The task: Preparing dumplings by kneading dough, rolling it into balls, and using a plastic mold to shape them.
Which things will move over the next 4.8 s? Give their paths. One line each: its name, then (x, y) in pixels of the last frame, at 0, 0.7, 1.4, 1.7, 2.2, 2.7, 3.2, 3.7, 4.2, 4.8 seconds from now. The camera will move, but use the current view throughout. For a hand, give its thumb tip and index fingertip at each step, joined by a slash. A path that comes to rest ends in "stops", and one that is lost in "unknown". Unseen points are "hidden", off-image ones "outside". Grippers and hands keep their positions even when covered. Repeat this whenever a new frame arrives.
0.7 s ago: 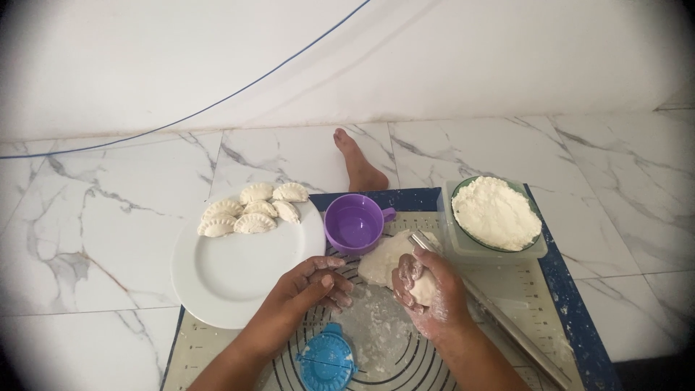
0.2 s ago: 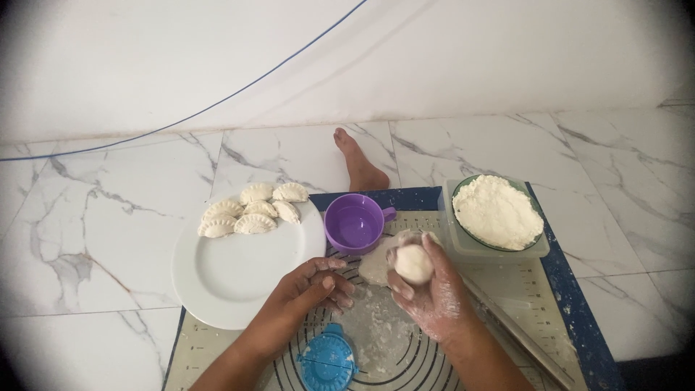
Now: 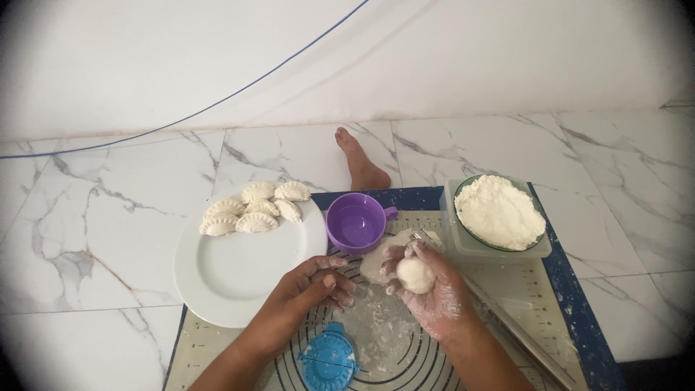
small dough ball: (415, 275) (409, 263) (422, 291) (409, 278) (419, 274) (434, 289) (424, 275) (400, 283) (363, 293) (351, 301)
left hand: (330, 277)/(347, 268) (332, 277)/(349, 269) (333, 278)/(349, 270) (332, 278)/(349, 270) (332, 278)/(348, 270) (334, 279)/(349, 271) (334, 279)/(350, 270) (340, 289)/(353, 273) (348, 305)/(360, 280) (351, 321)/(359, 290)
right hand: (421, 248)/(410, 255) (427, 245)/(407, 236) (426, 247)/(426, 281) (418, 251)/(405, 257) (434, 244)/(415, 254) (438, 247)/(434, 280) (432, 240)/(425, 257) (410, 261)/(400, 256) (360, 319)/(368, 279) (348, 333)/(350, 283)

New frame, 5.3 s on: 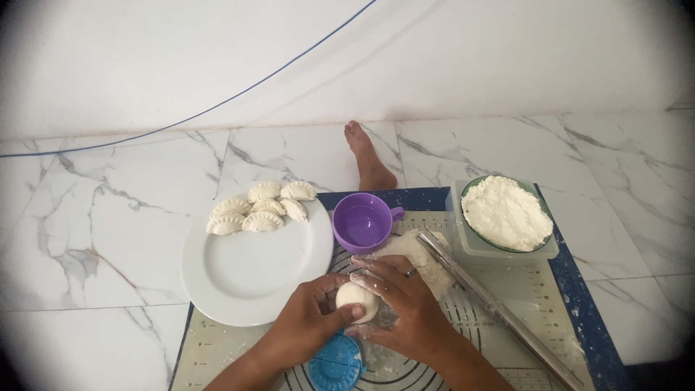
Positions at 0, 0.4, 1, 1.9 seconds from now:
small dough ball: (356, 302) (357, 303) (356, 300) (363, 279)
left hand: (361, 312)/(362, 294) (362, 312)/(363, 296) (359, 310)/(362, 297) (355, 302)/(351, 266)
right hand: (350, 333)/(355, 280) (348, 335)/(355, 280) (344, 337)/(353, 277) (371, 290)/(373, 273)

